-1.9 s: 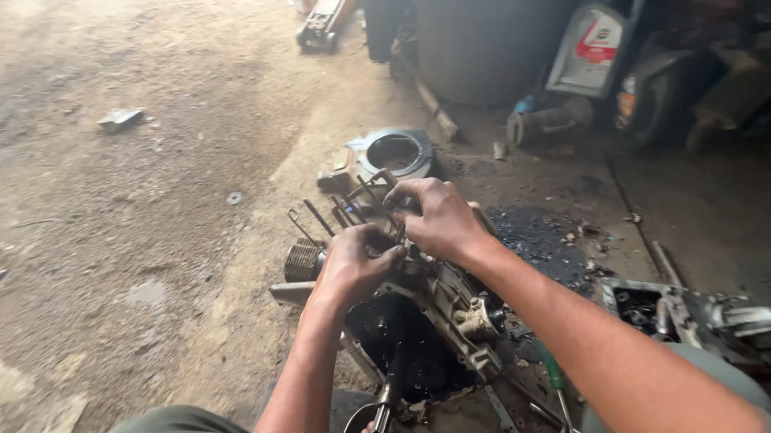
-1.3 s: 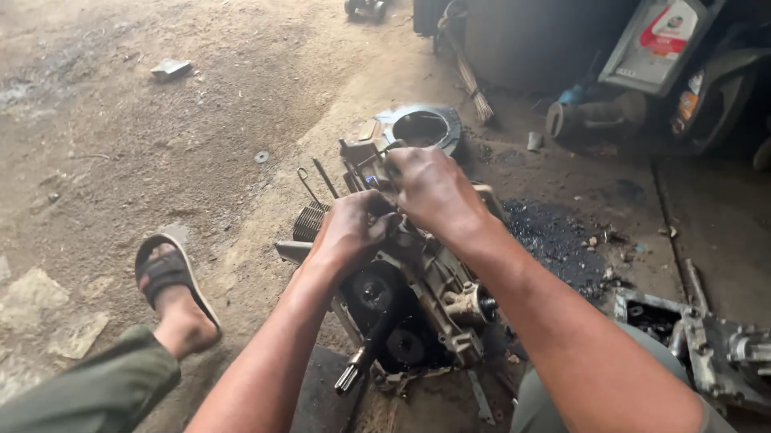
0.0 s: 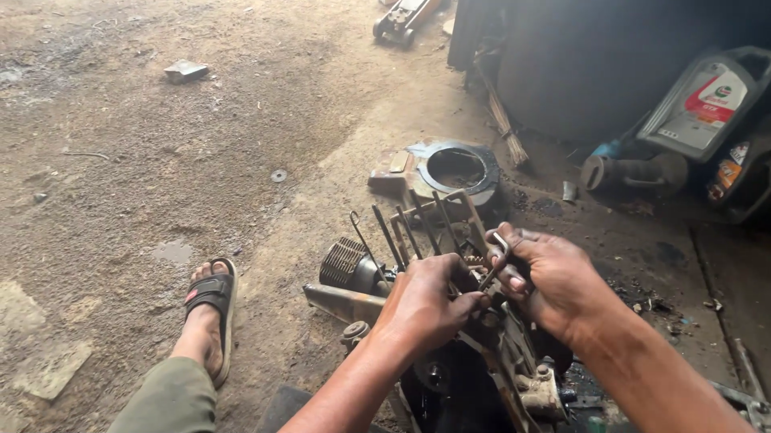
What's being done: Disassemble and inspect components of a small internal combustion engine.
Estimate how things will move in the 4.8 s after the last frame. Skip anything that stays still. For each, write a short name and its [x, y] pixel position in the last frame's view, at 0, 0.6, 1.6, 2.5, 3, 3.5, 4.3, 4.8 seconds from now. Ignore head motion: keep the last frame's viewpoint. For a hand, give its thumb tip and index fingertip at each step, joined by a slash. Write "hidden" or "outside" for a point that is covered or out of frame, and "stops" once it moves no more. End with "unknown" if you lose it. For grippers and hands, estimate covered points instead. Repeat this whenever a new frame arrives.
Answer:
L-shaped hex key: [495, 265] [496, 262] [480, 247] [485, 271] [491, 250] [476, 271] [491, 254] [478, 272]
left hand: [482, 300]/[465, 289] [467, 316]/[467, 273] [459, 316]/[460, 286] [464, 304]/[458, 274] [462, 302]/[466, 278] [464, 308]/[458, 285] [460, 309]/[460, 281] [460, 308]/[459, 279]
right hand: [510, 226]/[493, 241] [532, 239]/[521, 243] [498, 211]/[477, 239] [481, 237]/[490, 239] [528, 225]/[513, 227] [487, 237]/[492, 241] [531, 227]/[518, 231] [509, 229]/[499, 246]

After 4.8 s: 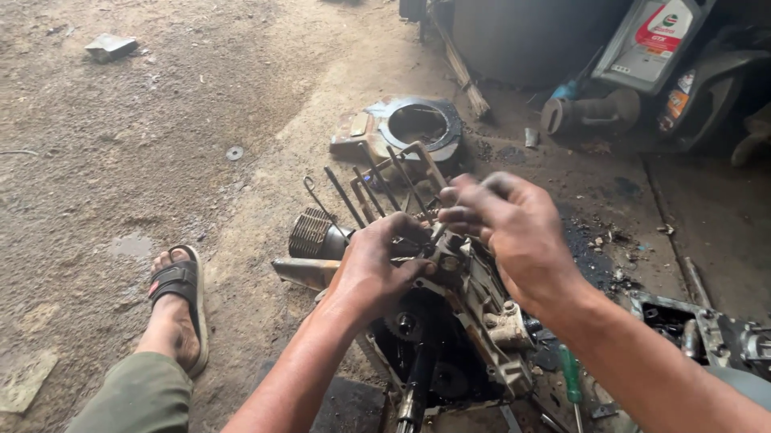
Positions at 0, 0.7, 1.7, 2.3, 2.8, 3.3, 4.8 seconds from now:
L-shaped hex key: [440, 227] [453, 206] [448, 218] [444, 214] [438, 230] [432, 233] [468, 182]
left hand: [428, 266]/[425, 237] [431, 270]/[431, 249] [434, 263]/[432, 248] [440, 256]/[426, 241] [445, 253]/[428, 231] [446, 256]/[420, 234] [425, 232]/[427, 245]
right hand: [468, 181]/[459, 199] [483, 179]/[477, 185] [449, 175]/[435, 185] [466, 189]/[459, 185] [454, 200]/[448, 200] [451, 204]/[441, 202] [449, 193]/[441, 191]

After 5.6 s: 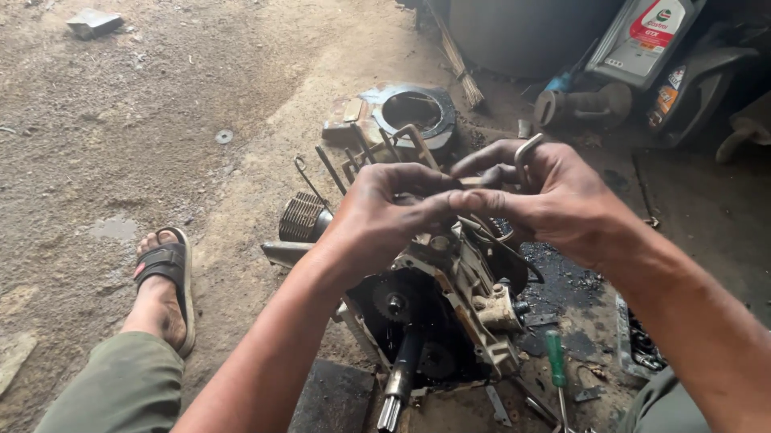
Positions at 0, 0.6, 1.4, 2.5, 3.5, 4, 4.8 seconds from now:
L-shaped hex key: [523, 159] [629, 166] [638, 250] [463, 219] [465, 223] [464, 225] [484, 253]
left hand: [461, 203]/[453, 190] [420, 216]/[408, 191] [397, 270]/[395, 235] [395, 265]/[395, 230] [397, 268]/[396, 233] [397, 266]/[399, 235] [471, 222]/[461, 213]
right hand: [471, 204]/[461, 178] [576, 226]/[570, 212] [653, 265]/[639, 257] [484, 228]/[469, 213] [479, 237]/[474, 221] [468, 237]/[472, 221] [641, 345]/[620, 330]

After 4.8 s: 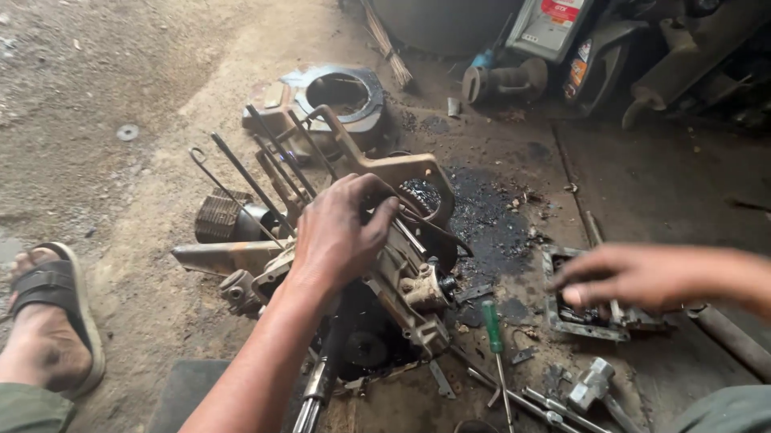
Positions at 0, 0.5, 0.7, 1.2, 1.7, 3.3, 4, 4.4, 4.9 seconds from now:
L-shaped hex key: [410, 236] [403, 246] [402, 234] [406, 237] [414, 240] [399, 221] [397, 224] [388, 217] [390, 211]
long metal socket wrench: hidden hidden hidden [555, 240] [444, 142] [457, 292] [453, 285] [433, 267] [436, 258]
small engine block with open crankcase: [349, 277] [340, 286] [346, 282] [348, 286] [348, 276] [336, 248] [337, 266] stops
left hand: [393, 205]/[385, 197] [375, 210]/[370, 192] [375, 226]/[370, 198] [374, 221]/[373, 194] [382, 220]/[368, 184] [382, 212]/[373, 171] [376, 216]/[374, 204] [376, 218]/[373, 204] [381, 223]/[374, 187]
right hand: [562, 307]/[548, 295] [562, 407]/[553, 396] unknown

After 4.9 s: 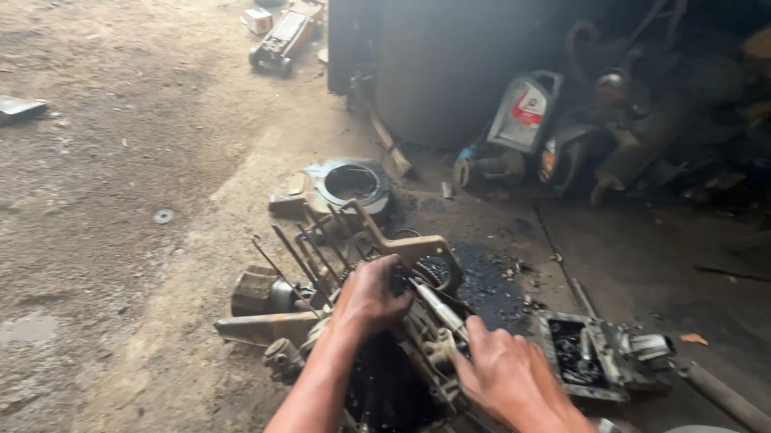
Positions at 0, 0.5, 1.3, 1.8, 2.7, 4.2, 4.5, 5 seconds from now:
L-shaped hex key: [416, 284] [418, 283] [418, 282] [411, 278] [439, 291] [383, 247] [409, 255] [411, 269]
long metal socket wrench: [458, 325] [463, 323] [464, 312] [452, 289] [482, 315] hidden hidden hidden
small engine block with open crankcase: [373, 339] [386, 339] [388, 334] [377, 311] [374, 330] [379, 320] stops
left hand: [409, 294]/[401, 263] [405, 290]/[397, 259] [405, 285]/[398, 271] [407, 290]/[398, 275] [405, 277]/[386, 267] [397, 298]/[369, 275] [405, 293]/[361, 254] [406, 299]/[387, 261]
right hand: [463, 355]/[473, 319] [453, 338]/[478, 325] [466, 326]/[475, 308] [445, 283]/[461, 265] [474, 324]/[478, 301] [372, 257]/[370, 256] [404, 257]/[403, 255] [414, 267]/[411, 264]

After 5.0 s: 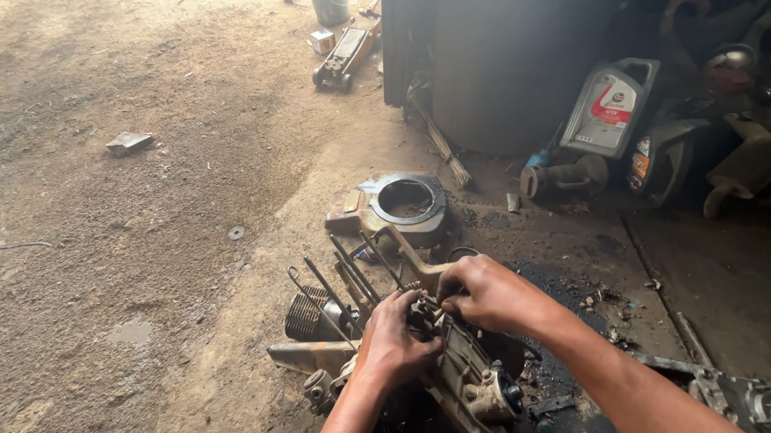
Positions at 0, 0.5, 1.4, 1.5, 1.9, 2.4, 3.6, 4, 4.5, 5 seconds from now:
L-shaped hex key: [443, 308] [428, 292] [448, 286] [448, 288] [455, 277] [440, 302] [440, 307] [429, 309] [438, 299] [433, 301]
small engine block with open crankcase: [407, 367] [405, 377] [410, 368] [407, 370] [404, 372] [399, 375] [384, 386] [382, 385] [380, 387] [375, 386]
left hand: [439, 341]/[419, 296] [437, 322]/[425, 300] [451, 314]/[426, 294] [451, 316]/[430, 300] [438, 329]/[421, 299] [440, 335]/[425, 311] [358, 367]/[365, 341] [352, 363]/[365, 338] [352, 365]/[357, 339] [349, 364]/[355, 336]
right hand: [447, 307]/[444, 302] [431, 304]/[426, 289] [470, 271]/[459, 270] [474, 265]/[461, 267] [450, 250]/[438, 266] [433, 276]/[435, 272] [469, 266]/[461, 269] [431, 264]/[441, 262] [445, 240]/[445, 255] [460, 258]/[463, 257]

